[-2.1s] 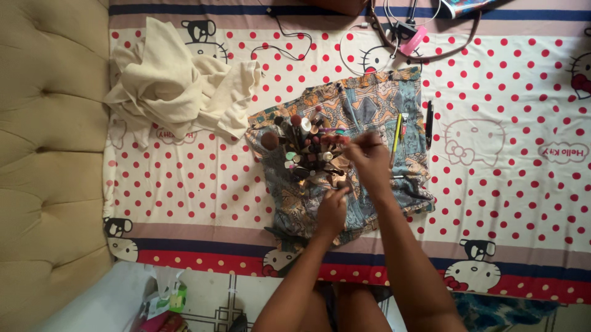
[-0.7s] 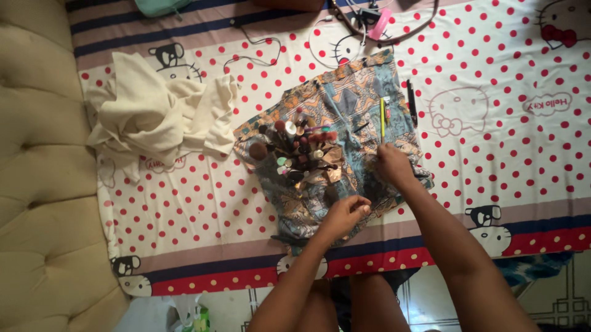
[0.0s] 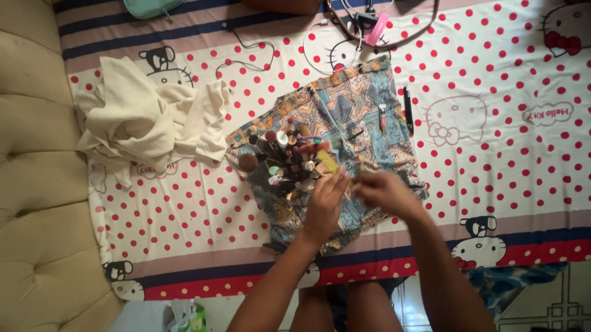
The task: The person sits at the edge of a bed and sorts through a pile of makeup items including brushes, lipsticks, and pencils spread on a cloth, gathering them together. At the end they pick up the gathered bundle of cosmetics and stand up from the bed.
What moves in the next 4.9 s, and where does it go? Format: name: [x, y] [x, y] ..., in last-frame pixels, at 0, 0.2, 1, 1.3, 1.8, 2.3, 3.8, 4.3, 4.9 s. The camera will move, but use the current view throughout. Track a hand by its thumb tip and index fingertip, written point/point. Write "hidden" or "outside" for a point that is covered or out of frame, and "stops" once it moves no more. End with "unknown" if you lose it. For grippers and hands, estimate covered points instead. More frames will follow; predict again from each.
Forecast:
yellow makeup pencil: [328, 162] [297, 172] [287, 149] [287, 149] hidden hidden hidden hidden hidden
black makeup pencil: [408, 111] [408, 111] [408, 111] [408, 111] [408, 111] [408, 107] [298, 133] hidden hidden
thin dark makeup brush: [356, 175] [345, 157] [292, 141] hidden hidden hidden hidden hidden hidden
left hand: [339, 190]/[349, 173] [303, 180]/[306, 172] [281, 162]/[274, 153] [280, 173]/[277, 167] [268, 165]/[267, 159] [269, 172]/[271, 164] [264, 180]/[257, 174] [261, 168]/[255, 162] [273, 194]/[272, 188]
right hand: [355, 190]/[350, 185] [334, 172]/[330, 178] [296, 146]/[297, 140] [301, 159]/[302, 157] [281, 159]/[286, 157] [410, 104]/[417, 104] [307, 156]/[302, 147] [294, 159]/[290, 156] [374, 119]/[375, 117]

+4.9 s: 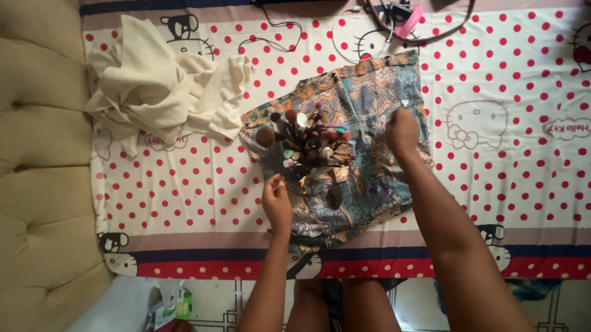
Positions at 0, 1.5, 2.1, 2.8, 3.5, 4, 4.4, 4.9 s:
small white-capped makeup tube: [404, 110] [392, 143] [314, 121] hidden hidden hidden hidden hidden
tan makeup wipe: [341, 173] [319, 179] [280, 129] [300, 138] [304, 144] [307, 149] stops
dark oval makeup brush: [335, 196] [335, 196] [335, 196] [335, 196] [335, 196] [335, 196] [377, 181] [332, 152]
flat black and gold makeup case: hidden hidden hidden hidden hidden [275, 159] [287, 181] [279, 132]
left hand: [281, 182]/[280, 176] [304, 191]/[304, 176] [263, 137]/[261, 133] [293, 143]/[294, 139] [277, 153]/[278, 149] [287, 171]/[285, 169] [297, 178]/[292, 174] [277, 139]/[268, 126]
right hand: [391, 117]/[392, 115] [380, 137]/[379, 131] [314, 144]/[311, 128] [302, 162]/[303, 153] [308, 140]/[304, 143] [387, 173]/[386, 170] [359, 181]/[372, 178] [320, 153]/[324, 144]

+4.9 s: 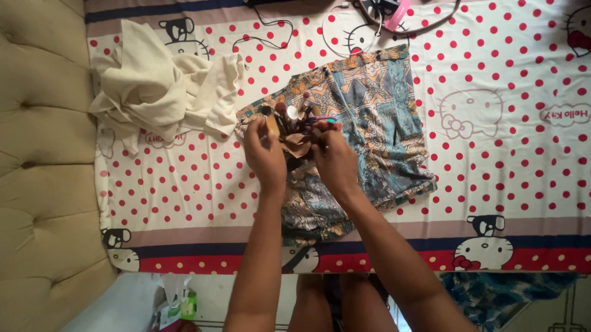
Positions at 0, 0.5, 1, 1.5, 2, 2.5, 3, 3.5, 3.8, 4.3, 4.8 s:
organizer full of makeup brushes: [297, 144] [297, 144] [297, 144] [298, 141] [287, 148] [282, 149] [275, 152] [279, 153] [279, 155] [307, 189] [372, 242]
flat black and gold makeup case: [272, 126] [296, 137] hidden hidden hidden hidden hidden hidden hidden hidden hidden
round olive-brown makeup brush: hidden hidden [326, 110] [327, 104] [276, 145] [269, 153] [269, 153] [269, 151] [268, 151] [295, 181] [345, 205]
left hand: [270, 134]/[261, 121] [289, 136]/[293, 136] [271, 152]/[270, 147] [277, 147]/[276, 141] [267, 157]/[266, 152] [258, 155]/[256, 144] [260, 157]/[263, 147] [258, 144]/[262, 144] [261, 144]/[261, 134] [282, 172]/[284, 161] [331, 195]/[342, 192]
right hand: [312, 146]/[316, 137] [305, 147]/[303, 145] [309, 117]/[313, 112] [327, 110]/[331, 104] [272, 160]/[271, 160] [320, 131]/[316, 116] [288, 141]/[292, 140] [314, 127]/[305, 127] [303, 131]/[293, 127] [340, 158]/[328, 159] [408, 221]/[394, 206]

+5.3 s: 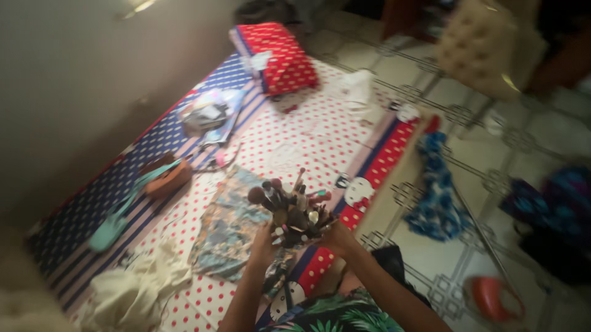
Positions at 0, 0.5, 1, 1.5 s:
organizer full of makeup brushes: [298, 220] [357, 192] [423, 143] [446, 103]
left hand: [271, 221]/[276, 220] [334, 181]/[336, 186] [399, 131]/[403, 133] [422, 93]/[423, 100]
right hand: [327, 214]/[314, 213] [389, 195]/[376, 192] [453, 140]/[438, 136] [476, 99]/[466, 99]

